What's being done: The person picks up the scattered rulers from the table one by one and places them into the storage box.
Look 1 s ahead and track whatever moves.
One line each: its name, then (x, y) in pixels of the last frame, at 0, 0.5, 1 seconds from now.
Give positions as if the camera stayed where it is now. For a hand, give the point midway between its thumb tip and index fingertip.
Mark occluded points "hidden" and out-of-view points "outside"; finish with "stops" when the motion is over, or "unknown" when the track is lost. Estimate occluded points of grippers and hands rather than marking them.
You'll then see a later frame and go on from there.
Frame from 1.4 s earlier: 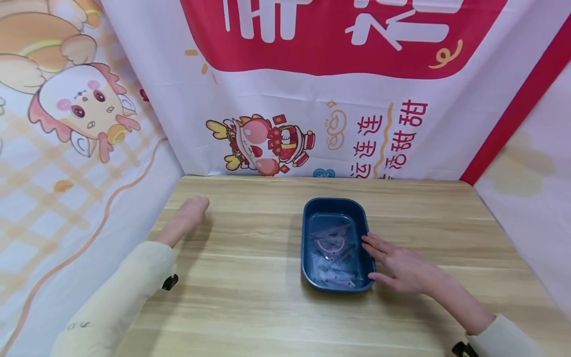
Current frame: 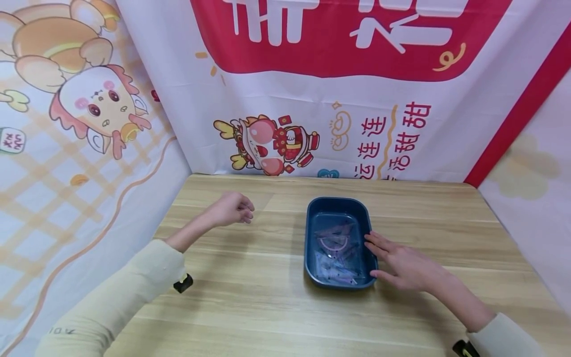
clear plastic triangle ruler: (261, 206) (281, 207) (305, 208)
left hand: (247, 213) (266, 215) (290, 217)

